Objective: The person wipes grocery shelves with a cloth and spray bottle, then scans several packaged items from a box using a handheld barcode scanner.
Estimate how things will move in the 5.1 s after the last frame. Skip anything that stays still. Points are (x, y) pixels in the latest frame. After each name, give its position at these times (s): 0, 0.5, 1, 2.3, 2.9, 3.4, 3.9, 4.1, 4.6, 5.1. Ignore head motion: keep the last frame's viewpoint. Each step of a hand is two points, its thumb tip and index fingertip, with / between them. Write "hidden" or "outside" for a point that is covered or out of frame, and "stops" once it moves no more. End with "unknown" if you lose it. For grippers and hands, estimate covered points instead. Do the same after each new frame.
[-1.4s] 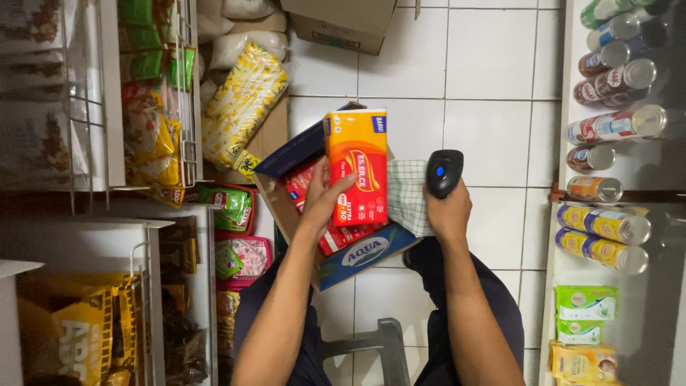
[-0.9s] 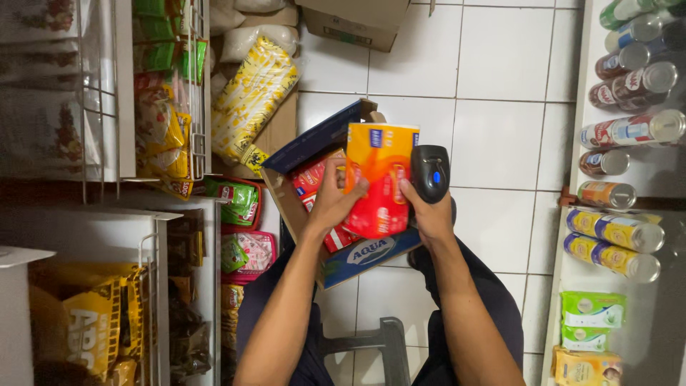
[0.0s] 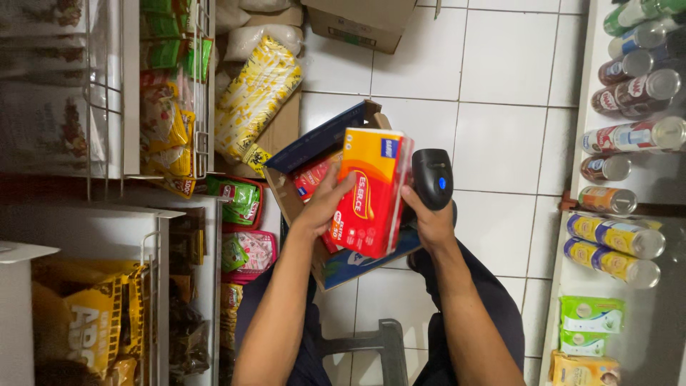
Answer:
red and orange tissue pack: (371, 193) (363, 197) (347, 193) (372, 256) outside outside outside outside hidden hidden
black handheld barcode scanner: (432, 178) (415, 185) (393, 206) (437, 262) outside outside outside outside hidden hidden
left hand: (352, 173)/(353, 162) (372, 198)/(343, 149) (354, 202)/(327, 153) (364, 256)/(344, 213) outside/(469, 349) outside outside outside unknown
right hand: (403, 190)/(409, 175) (391, 198)/(397, 192) (377, 224)/(384, 205) (413, 281)/(415, 258) outside outside outside outside unknown

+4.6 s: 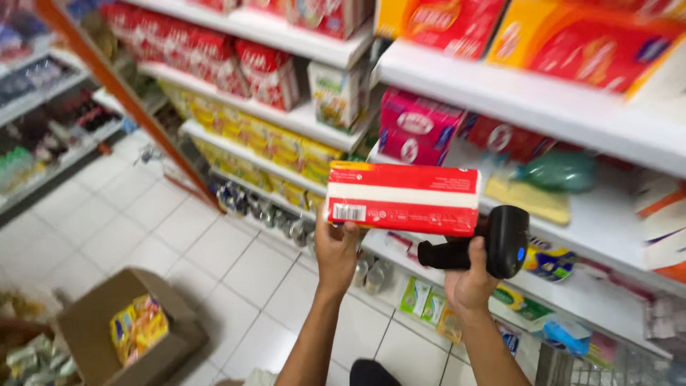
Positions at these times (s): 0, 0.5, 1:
red and orange tissue pack: (403, 197) (441, 47) (456, 37)
black handheld barcode scanner: (503, 242) (523, 122) (522, 110)
left hand: (351, 223)/(342, 194) (392, 57)/(376, 44) (414, 56)/(380, 44)
right hand: (477, 239)/(485, 221) (483, 132)/(498, 114) (484, 119)/(491, 114)

